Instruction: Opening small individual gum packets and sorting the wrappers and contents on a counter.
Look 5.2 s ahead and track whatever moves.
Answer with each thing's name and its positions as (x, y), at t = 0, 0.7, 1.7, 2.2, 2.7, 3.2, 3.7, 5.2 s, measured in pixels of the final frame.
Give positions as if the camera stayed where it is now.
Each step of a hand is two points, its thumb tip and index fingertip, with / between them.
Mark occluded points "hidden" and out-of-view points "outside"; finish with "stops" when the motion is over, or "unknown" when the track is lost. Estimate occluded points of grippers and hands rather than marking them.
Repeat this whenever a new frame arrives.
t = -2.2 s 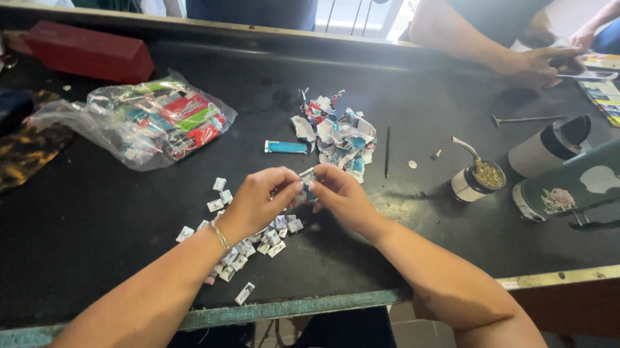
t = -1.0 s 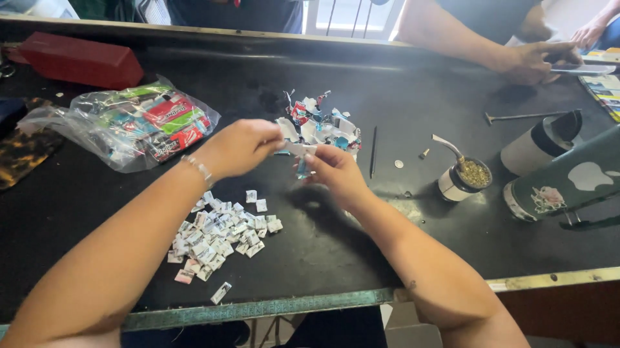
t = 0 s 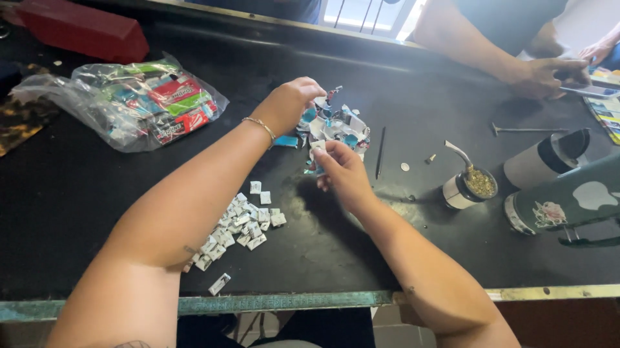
teal gum packet: (318, 158) (292, 186) (281, 212) (278, 197) (279, 198) (286, 201) (283, 192) (283, 189)
torn white wrapper strip: (318, 101) (274, 121) stops
left hand: (314, 103)/(319, 98) (253, 176)/(259, 178) (274, 204)/(271, 221) (274, 203)/(267, 206) (276, 199)/(264, 208) (275, 191)/(278, 194) (268, 190)/(278, 182) (260, 194)/(271, 186)
right hand: (316, 152)/(315, 153) (293, 189)/(289, 183) (285, 214)/(284, 211) (281, 204)/(278, 187) (280, 209)/(286, 214) (288, 216)/(292, 217) (289, 192)/(289, 179) (284, 194)/(284, 201)

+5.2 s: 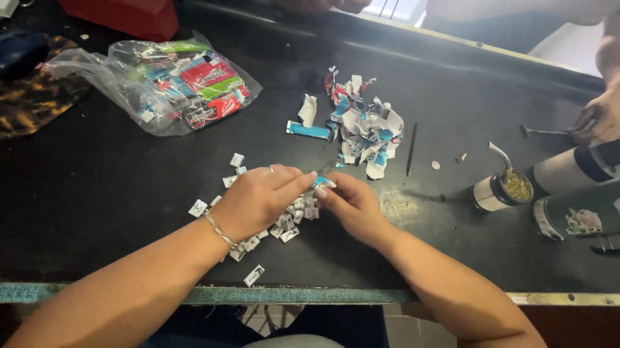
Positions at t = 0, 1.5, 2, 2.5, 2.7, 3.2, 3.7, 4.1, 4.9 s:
teal gum packet: (322, 183) (320, 185) (319, 179) (337, 168) (323, 178) (315, 207) (378, 108) hidden hidden
teal gum packet: (308, 130) (308, 130) (308, 130) (308, 130) (308, 130) (308, 130) (308, 130) (303, 128) (295, 128)
left hand: (299, 187)/(311, 179) (311, 182)/(315, 177) (303, 169)/(312, 172) (281, 194)/(284, 191) (288, 184)/(292, 174) (317, 210)/(309, 204) (245, 139)/(247, 141) (268, 168)/(269, 168) (273, 149)/(276, 128)
right hand: (322, 188)/(320, 195) (326, 187)/(328, 194) (329, 181)/(330, 193) (347, 169)/(349, 181) (331, 178)/(334, 188) (310, 208)/(317, 203) (373, 111)/(371, 96) (320, 132)/(323, 115) (308, 137)/(309, 125)

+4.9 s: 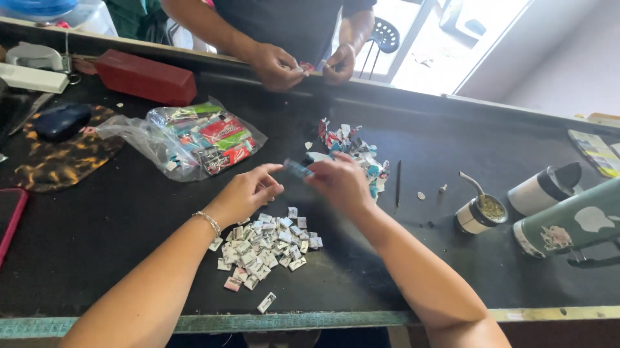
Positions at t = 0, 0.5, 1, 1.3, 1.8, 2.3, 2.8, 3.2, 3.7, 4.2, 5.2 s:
teal gum packet: (298, 169) (286, 187) (288, 183) (285, 184) (285, 185) (290, 196) (283, 191) (275, 184) (264, 190) (274, 192) (277, 201)
torn white wrapper piece: hidden hidden hidden hidden hidden hidden (290, 183) (282, 184) (287, 181) (297, 178) (344, 143)
left hand: (280, 188)/(281, 171) (283, 189)/(285, 180) (276, 185)/(277, 178) (278, 185)/(280, 185) (281, 185)/(280, 190) (288, 194)/(284, 194) (282, 181)/(285, 182) (279, 186)/(276, 175) (266, 175)/(272, 172) (278, 194)/(288, 179) (286, 213)/(288, 194)
right hand: (308, 177)/(308, 167) (284, 197)/(285, 176) (283, 193)/(284, 172) (284, 194)/(282, 174) (288, 194)/(285, 184) (292, 192)/(296, 195) (296, 184)/(299, 197) (285, 188)/(293, 199) (298, 181)/(304, 194) (311, 172)/(307, 179) (299, 194)/(302, 184)

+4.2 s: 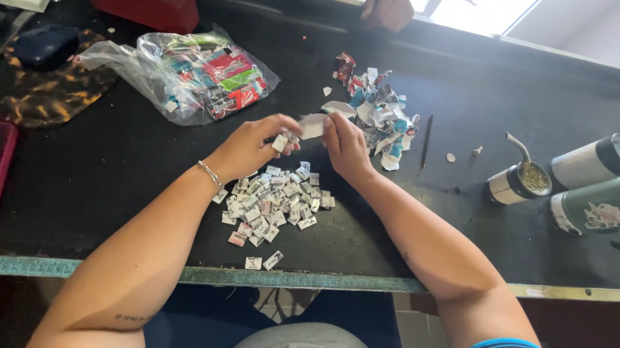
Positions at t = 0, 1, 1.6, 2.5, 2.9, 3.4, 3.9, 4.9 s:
teal gum packet: (285, 141) (287, 153) (298, 148) (284, 151) (297, 140) (291, 144) (286, 134) (298, 146)
torn white wrapper piece: (312, 126) (372, 86) (372, 86) (372, 86) (372, 86) (372, 86) (372, 86) hidden
left hand: (290, 144)/(302, 127) (298, 166)/(301, 144) (297, 158)/(301, 127) (306, 169)/(306, 135) (308, 151)/(305, 130) (290, 123)/(300, 138) (298, 136)/(302, 130) (310, 155)/(315, 144)
right hand: (329, 120)/(324, 129) (313, 145)/(317, 134) (310, 148)/(307, 142) (295, 154)/(295, 154) (309, 139)/(311, 147) (309, 143)/(312, 149) (388, 91)/(388, 88) (301, 147)/(303, 144)

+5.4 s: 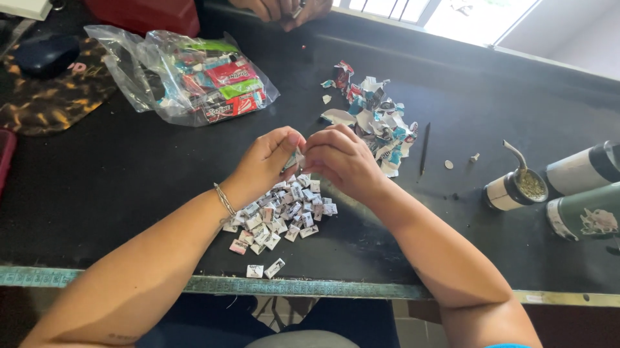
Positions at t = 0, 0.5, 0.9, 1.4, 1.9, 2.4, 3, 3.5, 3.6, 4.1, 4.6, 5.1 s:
teal gum packet: (294, 159) (307, 149) (303, 148) (302, 151) (290, 146) (297, 155) (290, 145) (305, 147) (304, 148) (302, 153) (305, 150) (304, 142)
small torn wrapper scrap: hidden hidden hidden (319, 142) (367, 103) hidden hidden hidden hidden hidden hidden hidden
left hand: (297, 133)/(307, 151) (312, 154)/(314, 140) (298, 135)/(309, 129) (297, 133)/(305, 132) (297, 130)/(300, 129) (299, 145)/(306, 135) (294, 143)/(299, 125) (306, 156)/(306, 132) (308, 157)/(305, 136) (308, 164)/(296, 150) (309, 161)/(300, 139) (302, 146)/(307, 135)
right hand: (302, 164)/(305, 162) (313, 147)/(318, 146) (313, 156)/(318, 152) (330, 137)/(337, 136) (370, 111)/(371, 103) (329, 135)/(326, 123) (299, 173)/(294, 157) (308, 146)/(308, 139) (306, 147)/(308, 143) (304, 154)/(302, 157) (315, 150)/(312, 150) (313, 149)/(314, 144)

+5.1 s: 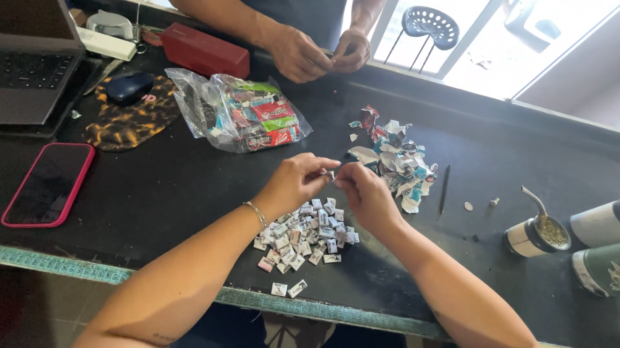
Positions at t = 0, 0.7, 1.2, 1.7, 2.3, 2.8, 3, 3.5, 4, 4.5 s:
teal gum packet: (331, 174) (333, 170) (320, 170) (330, 183) (335, 187) (392, 153) (412, 143) hidden hidden hidden
left hand: (329, 178)/(334, 168) (331, 163)/(317, 176) (317, 150)/(315, 167) (334, 174)/(326, 180) (336, 176)/(330, 181) (327, 182)/(322, 193) (323, 220)/(317, 216) (203, 110)/(211, 88) (245, 144)/(234, 128) (237, 136)/(231, 127)
right hand: (338, 181)/(340, 176) (356, 171)/(355, 169) (337, 188)/(338, 186) (330, 190)/(332, 186) (331, 193)/(336, 191) (390, 155)/(388, 152) (411, 143)/(412, 135) (405, 133)/(437, 106) (355, 168)/(353, 147) (357, 169)/(352, 152)

